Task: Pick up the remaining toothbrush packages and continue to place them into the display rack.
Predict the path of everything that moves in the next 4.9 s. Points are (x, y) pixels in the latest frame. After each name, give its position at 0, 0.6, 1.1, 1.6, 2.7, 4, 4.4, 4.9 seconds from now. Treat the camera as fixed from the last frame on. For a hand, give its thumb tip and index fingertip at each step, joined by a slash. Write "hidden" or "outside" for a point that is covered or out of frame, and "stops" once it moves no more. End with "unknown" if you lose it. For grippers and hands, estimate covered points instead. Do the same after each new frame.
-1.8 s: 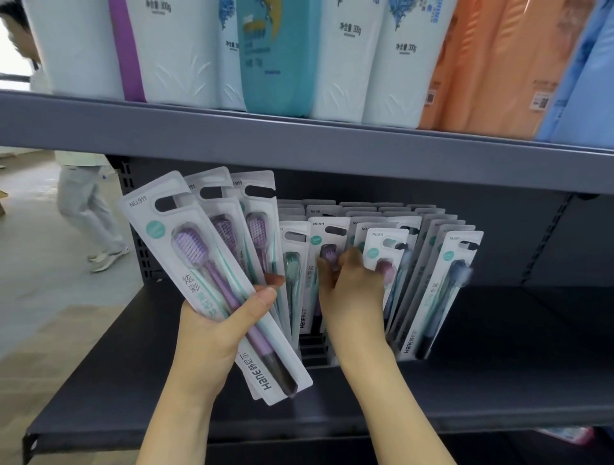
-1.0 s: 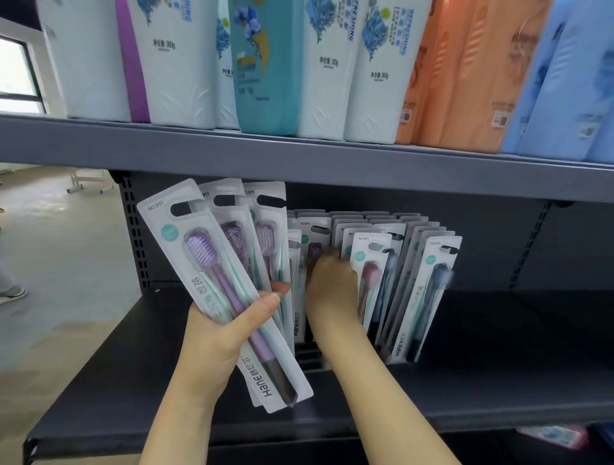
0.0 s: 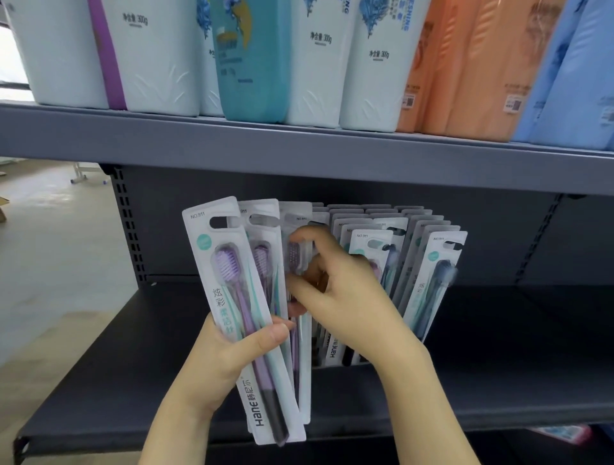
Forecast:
purple toothbrush package: (245, 319) (250, 329) (246, 297) (211, 288) (218, 292) (256, 331) (263, 321) (198, 291)
purple toothbrush package: (271, 286) (287, 304) (274, 262) (238, 250) (244, 254) (286, 287) (298, 280) (325, 272)
purple toothbrush package: (298, 292) (306, 309) (320, 289) (316, 273) (311, 283) hidden hidden (299, 282)
left hand: (291, 344)/(294, 322) (293, 360)/(301, 345) (306, 319)/(299, 295) (267, 298)/(260, 276) (269, 299)/(266, 278) (297, 348)/(298, 300) (306, 344)/(310, 307) (254, 303)/(251, 290)
right hand: (283, 274)/(280, 242) (291, 261)/(319, 273) (328, 245)/(347, 266) (326, 241)/(336, 264) (321, 255)/(333, 276) (266, 257)/(291, 253) (296, 248)/(305, 272) (333, 244)/(341, 264)

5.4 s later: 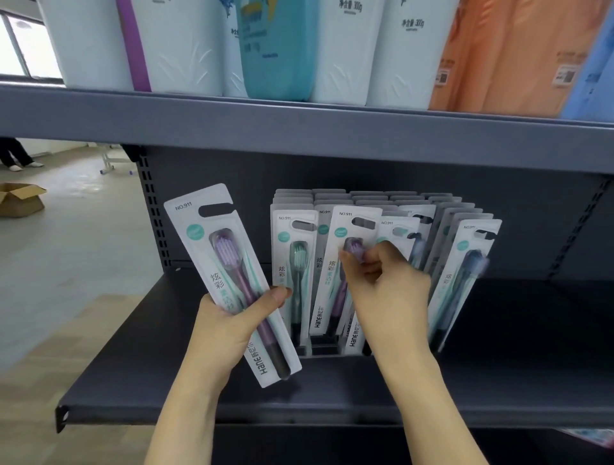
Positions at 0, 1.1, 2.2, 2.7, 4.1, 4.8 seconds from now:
purple toothbrush package: (236, 286) (266, 292) (346, 277) (340, 280) (334, 286) (333, 285)
purple toothbrush package: (340, 272) (333, 280) (319, 290) hidden hidden hidden
left hand: (291, 296)/(278, 285) (309, 304)/(308, 289) (295, 326)/(304, 327) (276, 338)/(270, 347) (275, 335)/(273, 348) (272, 334)/(268, 351)
right hand: (345, 248)/(357, 266) (332, 235)/(356, 243) (350, 251)/(363, 275) (343, 265)/(355, 282) (338, 269)/(355, 289) (336, 260)/(346, 270)

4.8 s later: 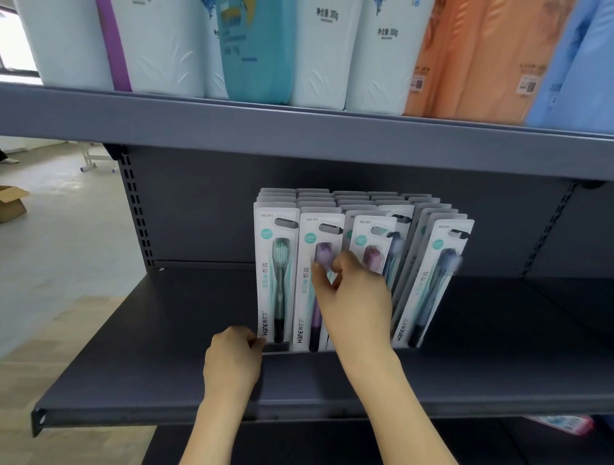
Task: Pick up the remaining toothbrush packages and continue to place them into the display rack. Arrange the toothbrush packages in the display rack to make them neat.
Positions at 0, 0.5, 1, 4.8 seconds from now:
left hand: (256, 332)/(252, 349) (262, 325)/(253, 349) (393, 253)/(387, 279) unknown
right hand: (318, 258)/(328, 268) (311, 255)/(335, 257) (406, 248)/(406, 259) (388, 210)/(368, 186)

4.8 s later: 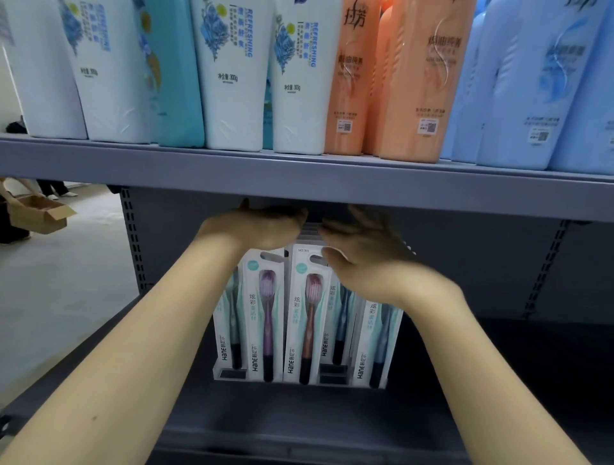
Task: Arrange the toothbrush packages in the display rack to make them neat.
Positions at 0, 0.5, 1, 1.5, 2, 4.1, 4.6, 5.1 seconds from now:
right hand: (324, 240)/(313, 217) (316, 240)/(310, 219) (310, 235)/(307, 220) (319, 226)/(318, 234) (299, 223)/(297, 221) (234, 220)/(241, 228) unknown

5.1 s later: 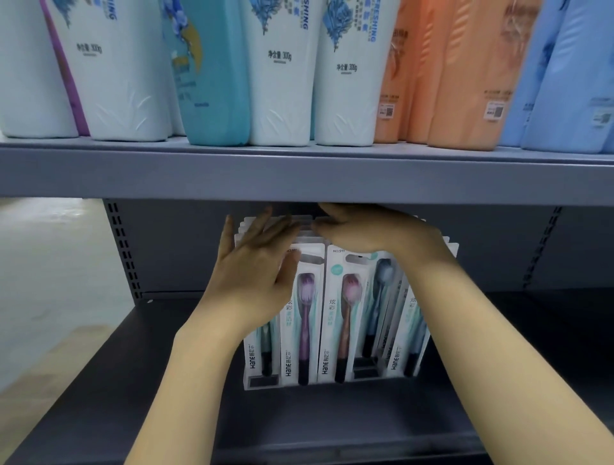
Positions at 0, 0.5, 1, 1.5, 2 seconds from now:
left hand: (294, 248)/(301, 214) (298, 244)/(300, 221) (305, 217)/(307, 192) (317, 213)/(322, 204) (306, 197)/(313, 180)
right hand: (311, 221)/(310, 206) (309, 220)/(314, 225) unknown

